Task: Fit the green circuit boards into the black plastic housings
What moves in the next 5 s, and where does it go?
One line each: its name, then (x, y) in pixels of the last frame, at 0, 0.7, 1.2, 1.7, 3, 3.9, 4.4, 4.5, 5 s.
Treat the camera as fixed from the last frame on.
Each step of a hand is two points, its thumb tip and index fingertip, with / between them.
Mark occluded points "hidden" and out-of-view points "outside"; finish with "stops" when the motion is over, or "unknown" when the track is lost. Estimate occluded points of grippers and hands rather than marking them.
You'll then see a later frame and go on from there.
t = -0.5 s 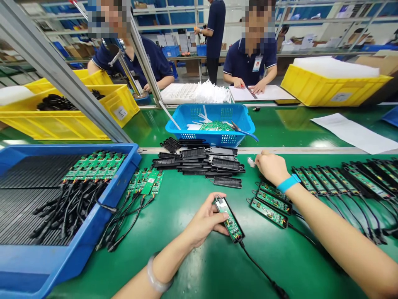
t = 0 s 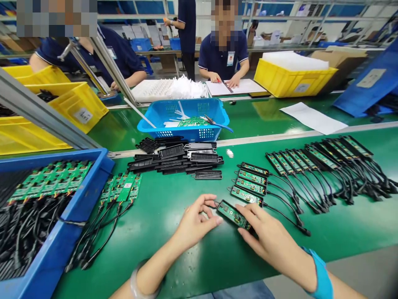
black housing with fitted circuit board and cable: (234, 216) (240, 210) (238, 209) (279, 167) (276, 165) stops
bunch of housed circuit boards with cables: (251, 183) (249, 184) (251, 187) (297, 159) (289, 162) stops
green circuit board with cable: (135, 186) (135, 186) (135, 186) (135, 186) (135, 186) (207, 184) (203, 191) stops
black plastic housing: (208, 175) (208, 175) (208, 175) (208, 175) (208, 175) (192, 188) (201, 192) stops
left hand: (223, 220)/(217, 201) (213, 207)/(208, 191) (209, 203)/(204, 188) (209, 203)/(205, 190) (113, 209)/(121, 205) (196, 191)/(196, 193) (194, 192)/(191, 178) (194, 190)/(191, 176) (203, 190)/(192, 177)
right hand: (243, 227)/(232, 209) (246, 206)/(251, 178) (246, 204)/(256, 180) (289, 165)/(311, 156) (204, 217)/(195, 215) (221, 188)/(213, 180) (216, 196)/(209, 187) (216, 198)/(208, 187) (215, 198)/(208, 184)

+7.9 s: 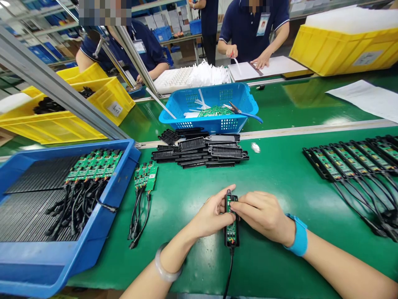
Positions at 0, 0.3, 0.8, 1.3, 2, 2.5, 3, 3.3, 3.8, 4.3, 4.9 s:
green circuit board with cable: (231, 220) (228, 214) (228, 198) (263, 179) (273, 179) stops
black plastic housing: (231, 222) (228, 216) (229, 199) (262, 179) (273, 180) stops
green circuit board with cable: (151, 176) (151, 176) (151, 176) (185, 179) (232, 184) (229, 186) (226, 186) (223, 187) (223, 188) (222, 187) (219, 190)
black plastic housing: hidden hidden hidden hidden (190, 165) (195, 180) (214, 194) (219, 191) stops
left hand: (236, 221)/(237, 187) (235, 213)/(235, 189) (228, 201)/(222, 180) (172, 179)/(171, 166) (187, 172)/(189, 162) (188, 175)/(189, 172) (208, 191)/(210, 180) (215, 194)/(211, 175) (213, 188)/(210, 169) (221, 189)/(209, 172) (221, 187)/(206, 173)
right hand: (237, 208)/(232, 208) (242, 187)/(243, 195) (255, 154)/(256, 158) (259, 183)/(251, 170) (229, 197)/(217, 192) (239, 205)/(229, 189) (241, 196)/(237, 187) (239, 201)/(233, 188) (240, 199)/(234, 187) (237, 200)/(233, 188) (226, 202)/(221, 187)

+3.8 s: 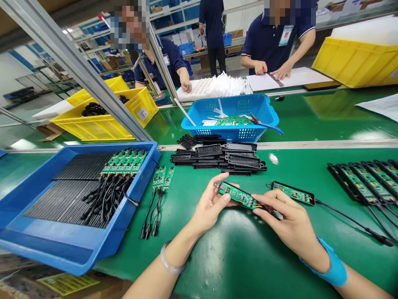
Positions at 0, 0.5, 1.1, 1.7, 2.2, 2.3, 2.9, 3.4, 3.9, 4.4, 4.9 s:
green circuit board with cable: (238, 196) (236, 196) (233, 198) (230, 196) (230, 198) (230, 198) (244, 224) (246, 230) (247, 220) (254, 236) (285, 203)
black plastic housing: (237, 199) (236, 198) (234, 199) (231, 197) (231, 199) (231, 199) (245, 225) (246, 231) (248, 222) (255, 237) (285, 204)
left hand: (231, 195)/(228, 176) (239, 197)/(227, 179) (238, 195)/(223, 179) (234, 194)/(224, 178) (233, 194)/(223, 178) (234, 196)/(224, 179) (249, 221)/(252, 196) (254, 229)/(260, 204) (254, 217)/(248, 196) (257, 240)/(250, 214) (249, 217)/(246, 200)
right hand: (257, 210)/(252, 197) (254, 210)/(250, 197) (243, 211)/(237, 195) (245, 213)/(249, 221) (249, 212)/(254, 229) (249, 211)/(245, 219) (252, 213)/(243, 208) (251, 217)/(246, 217) (277, 159)/(279, 165) (253, 261)/(246, 211) (308, 216)/(291, 199)

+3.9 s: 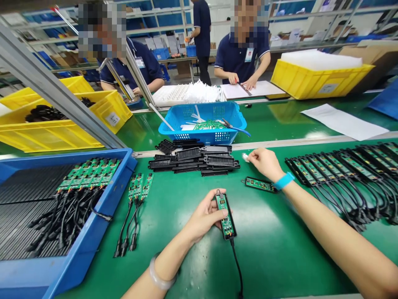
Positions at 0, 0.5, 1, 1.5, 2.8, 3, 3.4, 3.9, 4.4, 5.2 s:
green circuit board with cable: (225, 215) (230, 227) (255, 195) (259, 188) (263, 187) stops
black plastic housing: (226, 216) (232, 227) (255, 196) (259, 188) (263, 188) stops
green circuit board with cable: (147, 185) (147, 185) (147, 185) (147, 185) (235, 190) (236, 188) (224, 191) (223, 193) (224, 194) (223, 200)
black plastic housing: hidden hidden hidden hidden hidden hidden (203, 174) (215, 195) (221, 194) (219, 200)
left hand: (230, 211)/(225, 193) (232, 230)/(228, 209) (226, 212)/(224, 197) (216, 205)/(214, 194) (210, 181)/(214, 171) (223, 168)/(228, 155) (214, 177)/(211, 171) (218, 193)/(209, 178) (215, 192)/(207, 173) (223, 197)/(207, 176)
right hand: (248, 158)/(250, 163) (231, 250)/(223, 207) (272, 202)/(260, 191) (268, 195)/(265, 184) (231, 199)/(221, 193) (233, 193)/(232, 204) (233, 203)/(227, 190) (228, 205)/(225, 192) (233, 205)/(226, 192) (227, 205)/(219, 193)

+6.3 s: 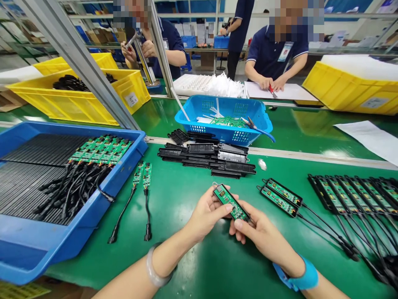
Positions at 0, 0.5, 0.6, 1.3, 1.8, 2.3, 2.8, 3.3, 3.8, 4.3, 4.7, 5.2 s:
green circuit board with cable: (231, 203) (219, 197) (219, 197) (221, 198) (224, 202) (228, 231) (229, 239) (223, 233) (232, 215) (257, 210) (274, 210) (274, 210)
black plastic housing: (231, 204) (219, 198) (219, 198) (221, 199) (224, 203) (229, 232) (229, 240) (223, 234) (232, 216) (257, 211) (274, 211) (274, 211)
left hand: (234, 205)/(228, 187) (222, 193)/(215, 181) (222, 193)/(214, 181) (224, 197)/(216, 186) (227, 201)/(218, 191) (235, 224)/(236, 201) (237, 233)/(243, 211) (233, 226)/(237, 205) (227, 195)/(224, 186) (239, 212)/(232, 197) (221, 202)/(223, 193) (151, 182)/(146, 174)
right hand: (232, 221)/(225, 201) (234, 220)/(241, 225) (233, 224)/(240, 223) (239, 212)/(240, 228) (240, 211)/(238, 220) (240, 216)/(232, 211) (237, 221)/(232, 221) (239, 217)/(237, 223) (268, 161)/(266, 167) (268, 225)/(257, 209) (250, 214)/(242, 203) (219, 228)/(207, 225)

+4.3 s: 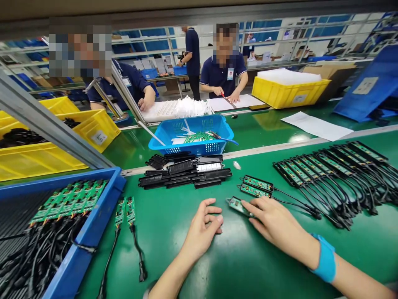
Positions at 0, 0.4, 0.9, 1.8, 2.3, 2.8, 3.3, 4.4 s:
green circuit board with cable: (241, 207) (254, 201) stops
black plastic housing: (241, 208) (254, 202) stops
green circuit board with cable: (131, 209) (131, 209) (136, 208) (146, 205) (230, 193) (213, 201) (209, 203) (210, 210)
black plastic housing: hidden hidden hidden hidden hidden (197, 200) (204, 205) (210, 211)
left hand: (224, 214)/(217, 203) (208, 211)/(208, 202) (136, 216)/(129, 209) (148, 211)/(142, 202) (210, 180)/(210, 176) (202, 203)/(194, 187) (202, 202)/(194, 185) (215, 205)/(203, 190)
right hand: (252, 217)/(240, 206) (234, 213)/(227, 206) (212, 236)/(200, 238) (211, 235)/(203, 239) (225, 209)/(212, 208) (223, 214)/(217, 199) (221, 217)/(217, 204) (214, 217)/(213, 230)

